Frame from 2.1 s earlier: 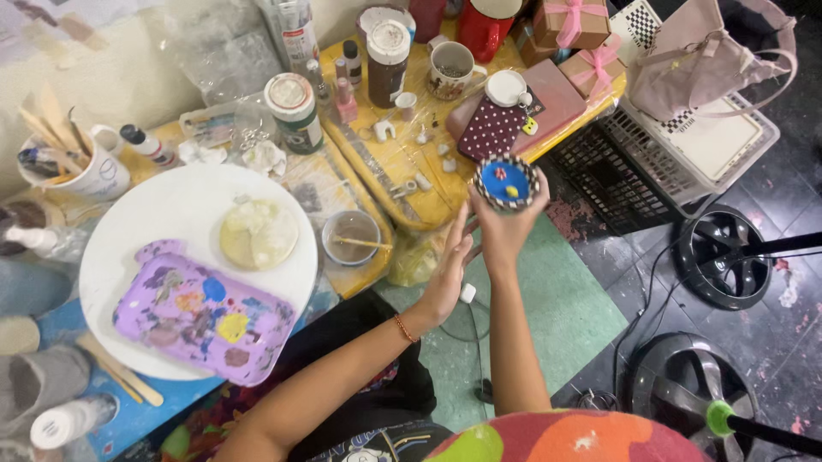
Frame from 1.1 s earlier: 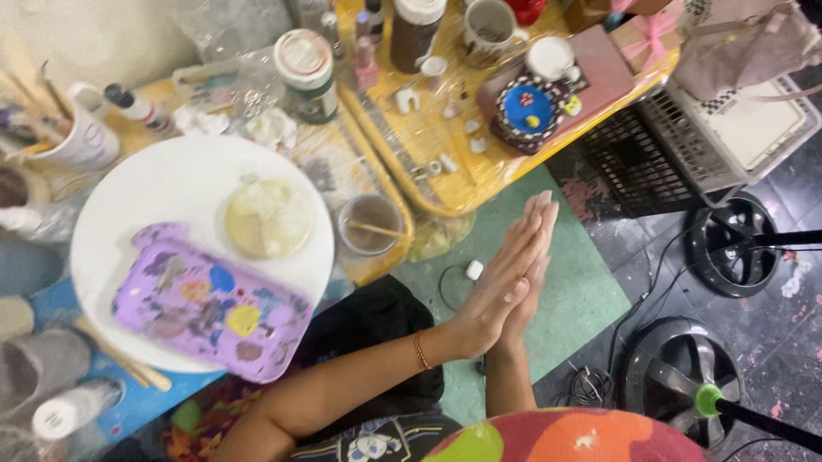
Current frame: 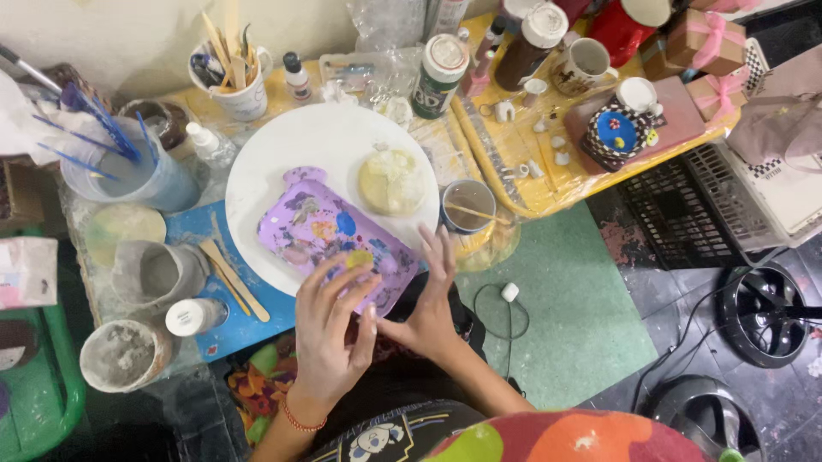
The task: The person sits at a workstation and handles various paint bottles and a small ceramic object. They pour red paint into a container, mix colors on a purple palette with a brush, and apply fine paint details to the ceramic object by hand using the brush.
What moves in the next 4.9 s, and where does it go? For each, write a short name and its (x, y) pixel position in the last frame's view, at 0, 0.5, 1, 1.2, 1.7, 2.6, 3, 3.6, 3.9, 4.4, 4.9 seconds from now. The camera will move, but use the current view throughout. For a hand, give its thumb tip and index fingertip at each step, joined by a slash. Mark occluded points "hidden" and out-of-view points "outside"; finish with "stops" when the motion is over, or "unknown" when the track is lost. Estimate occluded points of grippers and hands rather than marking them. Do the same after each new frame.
left hand: (368, 307)/(370, 278) (332, 298)/(308, 263) (353, 297)/(302, 253) (377, 310)/(291, 251) (401, 209)/(417, 136) (405, 7)/outside (383, 26)/(415, 4) (377, 5)/outside outside (339, 18)/outside (214, 199)/(222, 142)
right hand: (366, 309)/(424, 240) (368, 302)/(416, 228) (360, 316)/(405, 242) (372, 307)/(408, 242) (410, 215)/(401, 173) outside outside outside outside (476, 37)/outside (297, 263)/(262, 196)

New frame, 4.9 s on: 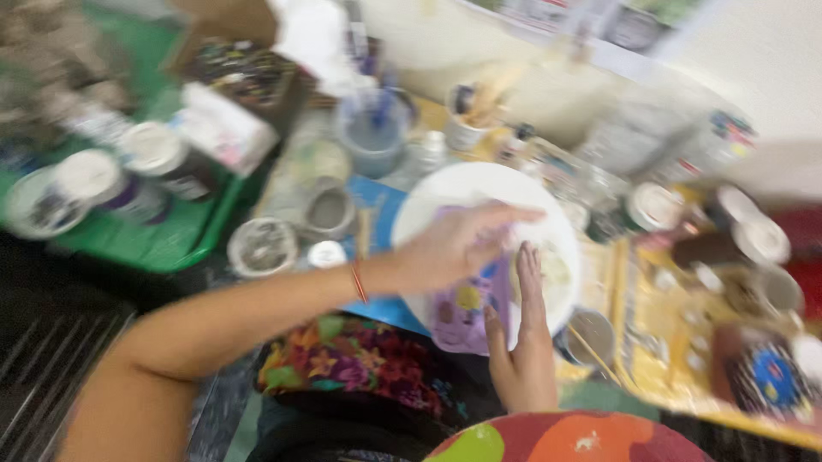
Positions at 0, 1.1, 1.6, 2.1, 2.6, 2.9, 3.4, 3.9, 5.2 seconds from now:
tall red paint bottle: hidden outside outside outside outside outside outside (90, 313) (430, 338)
wide white lid of the red paint bottle: hidden outside outside outside outside outside hidden outside (417, 300)
left hand: (517, 242)/(546, 212) (33, 371)/(14, 322) (7, 396)/outside outside outside outside outside (148, 284)/(57, 208) (398, 363)/(423, 275)
right hand: (490, 316)/(522, 257) (96, 348)/(53, 305) (49, 340)/outside (32, 330)/outside (3, 339)/outside (4, 338)/outside outside (225, 296)/(203, 256) (388, 353)/(450, 300)

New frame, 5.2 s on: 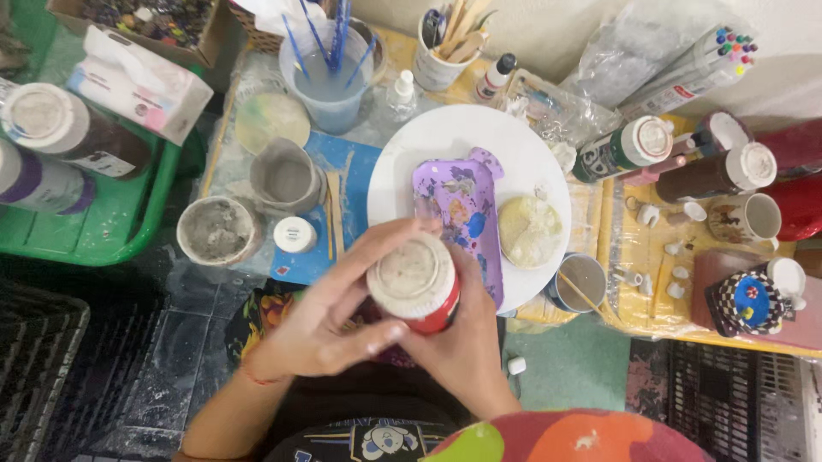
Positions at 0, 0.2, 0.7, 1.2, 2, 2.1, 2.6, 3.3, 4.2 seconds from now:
tall red paint bottle: (432, 305) (397, 321) (400, 298) (463, 299) (581, 230) (587, 206) (552, 144) stops
wide white lid of the red paint bottle: (411, 273) (377, 289) (368, 293) (377, 266) (365, 258) (385, 246) (420, 239) (485, 242) (491, 244)
thin yellow paintbrush: (586, 298) (586, 298) (586, 298) (586, 298) (586, 298) (586, 298) (586, 298) (594, 295) (614, 295)
left hand: (398, 338)/(407, 227) (369, 352)/(373, 219) (404, 296)/(364, 250) (379, 256)/(413, 248) (346, 236)/(379, 218) (358, 231)/(392, 216) (374, 217)/(411, 220) (412, 219)/(440, 222) (409, 218)/(437, 222)
right hand: (382, 317)/(441, 244) (359, 348)/(412, 266) (384, 306)/(417, 273) (418, 289)/(487, 270) (521, 236)/(622, 214) (526, 213)/(621, 187) (512, 164)/(582, 124) (611, 311)/(639, 304) (616, 323)/(628, 316)

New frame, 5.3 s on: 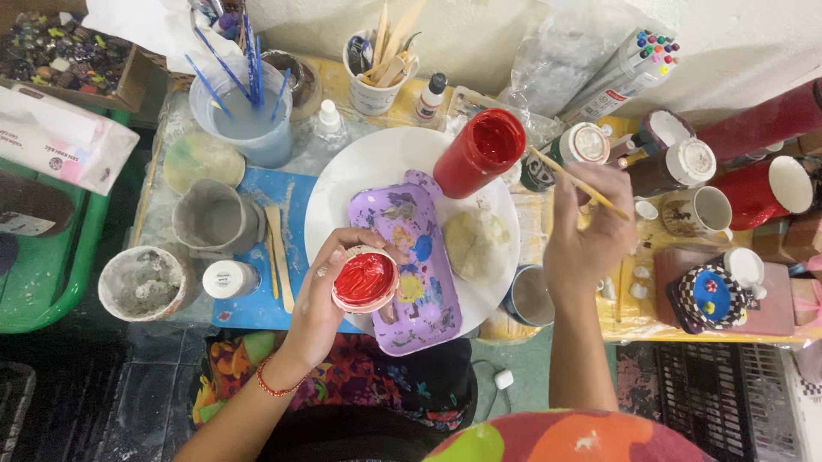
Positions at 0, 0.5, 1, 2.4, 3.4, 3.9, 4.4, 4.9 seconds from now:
thin yellow paintbrush: (578, 182) (545, 151) (555, 150) (560, 200) (448, 314) stops
left hand: (336, 245)/(376, 246) (333, 248)/(373, 248) (327, 246)/(370, 247) (318, 248)/(360, 247) (320, 257)/(358, 251) stops
right hand: (563, 176)/(572, 174) (534, 153)/(540, 144) (540, 150)/(546, 141) (560, 207)/(559, 198) (444, 314)/(446, 302) stops

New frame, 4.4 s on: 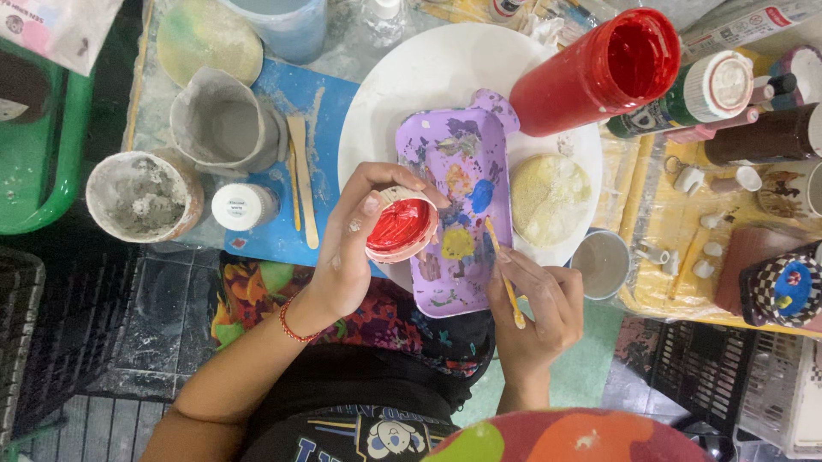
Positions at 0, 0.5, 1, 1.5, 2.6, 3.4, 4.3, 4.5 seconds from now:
wide white lid of the red paint bottle: (399, 225) (399, 225) (400, 225) (400, 226) (676, 45) (685, 36) (645, 49) (645, 49)
thin yellow paintbrush: (505, 272) (505, 273) (503, 273) (505, 275) (600, 286) (646, 278) (595, 275) (595, 275)
left hand: (370, 192)/(413, 187) (371, 194)/(414, 189) (370, 192)/(412, 187) (371, 194)/(413, 189) (677, 100)/(734, 24) (670, 97)/(754, 33) (271, 274)/(177, 249) (271, 259)/(168, 221)
right hand: (496, 268)/(505, 260) (497, 267)/(506, 259) (495, 270)/(504, 258) (498, 270)/(507, 260) (613, 296)/(606, 285) (650, 281)/(654, 275) (559, 287)/(635, 284) (376, 292)/(412, 245)

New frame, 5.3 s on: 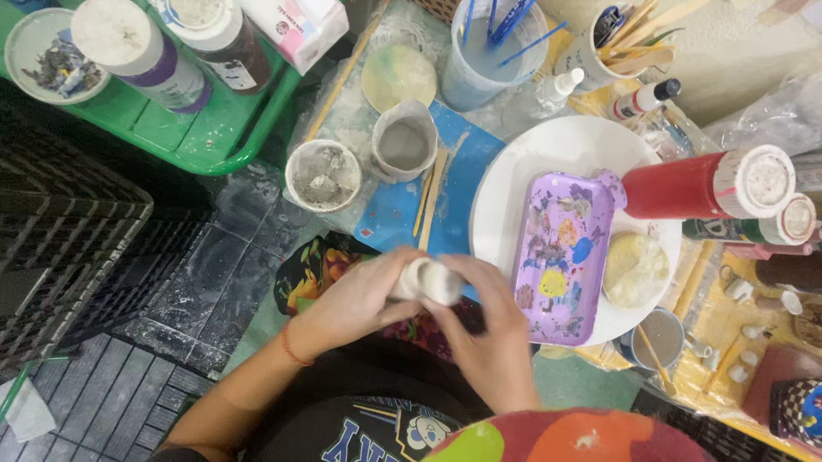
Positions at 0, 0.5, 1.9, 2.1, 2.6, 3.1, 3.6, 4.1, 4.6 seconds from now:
thin yellow paintbrush: (655, 358) hidden (679, 378) (681, 383) (668, 382) (543, 347) (541, 347) (540, 353) (532, 345)
small white paint bottle: (410, 281) (455, 299) (477, 309) (459, 300) (459, 329) (442, 356) (441, 365) (432, 362) (432, 372)
small white bottle cap with label: (441, 282) (683, 299) (658, 273) stops
left hand: (420, 306)/(424, 261) (467, 327)/(477, 288) (512, 320)/(512, 291) (500, 310)/(492, 281) (483, 356)/(476, 329) (473, 394)/(465, 356) (469, 400)/(470, 362) (468, 382)/(467, 354) (467, 405)/(460, 373)
right hand: (433, 302)/(453, 263) (653, 302)/(716, 289) (724, 414)/(706, 402) (724, 418)/(705, 407) (665, 407)/(669, 402) (559, 358)/(563, 356) (558, 355)/(559, 356) (559, 367)/(572, 367) (543, 351)/(555, 356)

